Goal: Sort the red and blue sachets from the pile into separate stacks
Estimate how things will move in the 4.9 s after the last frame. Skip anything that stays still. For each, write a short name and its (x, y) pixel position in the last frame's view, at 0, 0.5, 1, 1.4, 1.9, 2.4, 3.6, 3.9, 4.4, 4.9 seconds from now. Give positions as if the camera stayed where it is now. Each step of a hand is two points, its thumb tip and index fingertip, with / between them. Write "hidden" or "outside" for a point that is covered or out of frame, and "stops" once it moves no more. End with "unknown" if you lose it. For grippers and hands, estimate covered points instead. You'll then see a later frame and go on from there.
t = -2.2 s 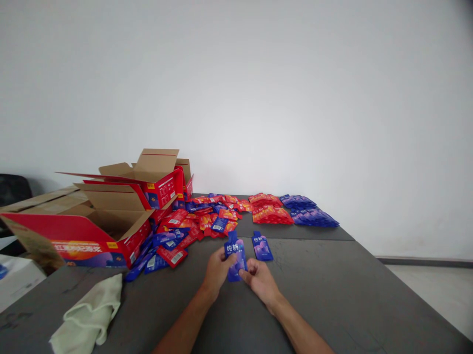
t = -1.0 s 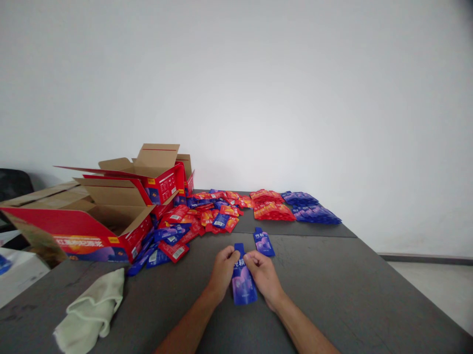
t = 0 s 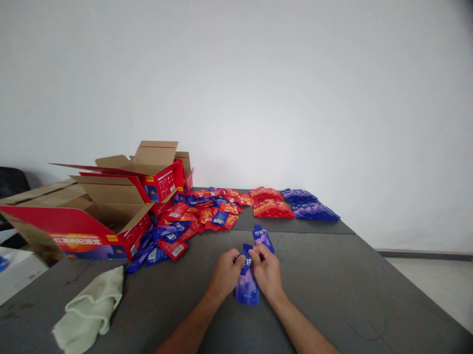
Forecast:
blue sachet: (247, 278) (248, 266) (252, 238) (254, 237) (257, 235) (272, 233) stops
blue sachet: (263, 239) (263, 239) (263, 239) (263, 239) (270, 236) (286, 235) stops
blue sachet: (220, 218) (220, 218) (220, 218) (220, 218) (220, 218) (220, 218) (220, 218) (222, 219) (225, 225) (230, 232)
left hand: (244, 255)/(241, 265) (248, 266)/(242, 257) (254, 236)/(251, 234) (256, 240)/(259, 238) (264, 251)/(269, 242) (282, 246)/(286, 241) (228, 232)/(230, 220) (224, 231)/(226, 223) (225, 239)/(228, 234) (224, 239)/(226, 236)
right hand: (252, 248)/(251, 257) (260, 244)/(257, 248) (269, 254)/(264, 242) (266, 252)/(264, 239) (272, 251)/(266, 243) (288, 251)/(282, 241) (244, 243)/(239, 230) (241, 241)/(236, 230) (244, 249)/(241, 240) (244, 249)/(240, 242)

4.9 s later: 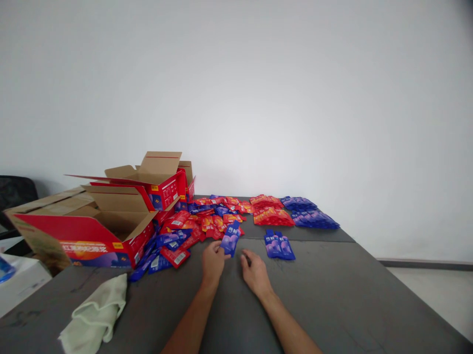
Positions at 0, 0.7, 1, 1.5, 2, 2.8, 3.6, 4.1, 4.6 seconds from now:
blue sachet: (231, 240) (242, 250) (247, 257) (251, 248) (264, 242) stops
left hand: (225, 247)/(226, 243) (243, 266)/(240, 259) (245, 257)/(245, 259) (255, 253)/(249, 243) (265, 247)/(265, 239) (277, 258)/(277, 246) (278, 258)/(275, 243) (250, 258)/(248, 242) (198, 256)/(201, 244)
right hand: (244, 256)/(240, 250) (247, 250)/(248, 258) (251, 248)/(253, 259) (263, 251)/(264, 241) (279, 259)/(276, 246) (283, 258)/(278, 247) (283, 259)/(279, 245) (258, 254)/(252, 243) (205, 253)/(201, 244)

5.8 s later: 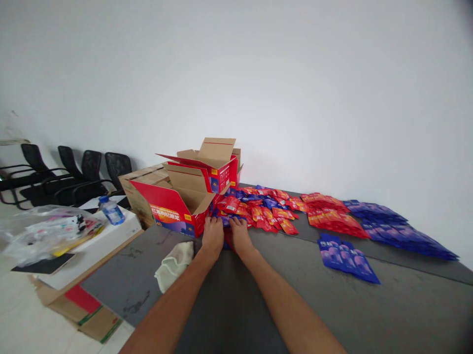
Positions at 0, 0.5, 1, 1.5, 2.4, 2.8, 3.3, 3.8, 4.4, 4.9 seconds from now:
blue sachet: hidden (245, 231) (282, 252) (299, 259) (306, 264) (311, 273) (314, 279) (311, 259) (307, 254) (321, 249)
left hand: (218, 225)/(221, 222) (239, 234)/(242, 230) (277, 252)/(279, 252) (291, 256)/(295, 254) (305, 253)/(299, 258) (305, 253)/(304, 256) (312, 258)/(308, 256) (319, 265)/(313, 259) (309, 263)/(295, 244) (322, 259)/(320, 247)
right hand: (230, 228)/(228, 221) (259, 240)/(248, 230) (303, 265)/(286, 254) (313, 263)/(299, 250) (309, 265)/(318, 277) (317, 259)/(315, 270) (318, 257)/(314, 264) (329, 254)/(318, 255) (315, 261)/(312, 264) (345, 270)/(340, 253)

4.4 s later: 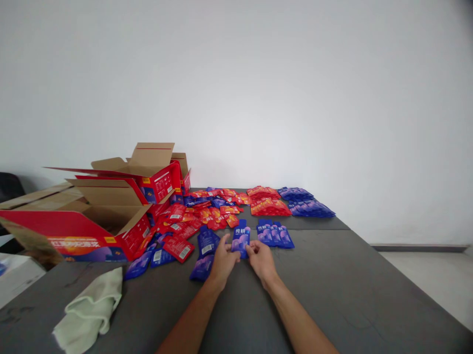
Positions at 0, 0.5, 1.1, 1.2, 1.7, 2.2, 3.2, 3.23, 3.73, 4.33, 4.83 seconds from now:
blue sachet: (240, 241) (254, 233) (259, 231) stops
blue sachet: (217, 243) (217, 243) (217, 243) (217, 243) (217, 243) (218, 245) (234, 240) (233, 240) (232, 242) (242, 236) (248, 232)
left hand: (242, 248)/(233, 235) (255, 241)/(254, 231) (261, 244)/(258, 236) (261, 244)/(259, 237) (240, 246)/(241, 238) (221, 249)/(225, 249) (240, 257)/(236, 249) (240, 257)/(236, 250) (235, 247)/(231, 251) (239, 250)/(237, 240) (246, 244)/(250, 233)
right hand: (246, 245)/(245, 248) (270, 245)/(267, 232) (271, 245)/(269, 235) (271, 246)/(269, 235) (253, 251)/(248, 236) (241, 260)/(234, 249) (239, 247)/(243, 232) (239, 247)/(244, 232) (239, 251)/(240, 249) (247, 243)/(249, 238) (260, 246)/(258, 235)

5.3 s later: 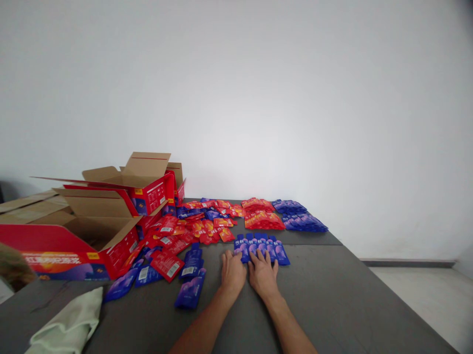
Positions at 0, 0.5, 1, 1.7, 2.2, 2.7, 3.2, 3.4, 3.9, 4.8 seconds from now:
blue sachet: (191, 264) (191, 264) (191, 264) (211, 253) (222, 264) (231, 276) (224, 256) (228, 255) (239, 247) (242, 247)
left hand: (239, 262)/(243, 253) (239, 264)/(242, 253) (219, 268)/(218, 254) (210, 262)/(212, 255) (219, 261)/(219, 252) (230, 264)/(227, 273) (230, 266)/(228, 263) (230, 266)/(228, 263) (239, 260)/(242, 254) (249, 266)/(246, 252)
right hand: (252, 263)/(250, 252) (253, 263)/(252, 251) (236, 270)/(231, 258) (226, 276)/(220, 269) (232, 262)/(228, 270) (238, 256)/(238, 266) (232, 266)/(231, 265) (239, 263)/(239, 260) (241, 265)/(244, 250) (272, 259)/(277, 251)

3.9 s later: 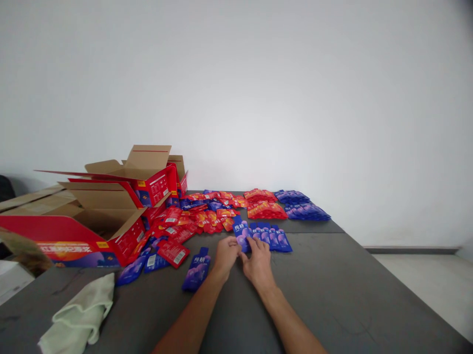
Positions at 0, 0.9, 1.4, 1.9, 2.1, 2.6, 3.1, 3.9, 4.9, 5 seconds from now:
blue sachet: (197, 271) (197, 271) (197, 271) (197, 271) (197, 271) (195, 270) (218, 258) (229, 240) (233, 248) (233, 249)
left hand: (242, 247)/(245, 242) (252, 253)/(249, 240) (253, 255)/(251, 240) (240, 256)/(239, 240) (223, 257)/(221, 244) (222, 260)/(221, 243) (217, 253)/(219, 247) (231, 261)/(231, 257) (236, 265)/(235, 261) (238, 262)/(237, 259)
right hand: (244, 252)/(247, 238) (275, 246)/(279, 238) (275, 246)/(280, 240) (255, 247)/(258, 236) (239, 258)/(238, 245) (236, 263)/(233, 255) (233, 259)/(231, 251) (233, 251)/(237, 257) (241, 245)/(243, 259) (241, 244)/(243, 258)

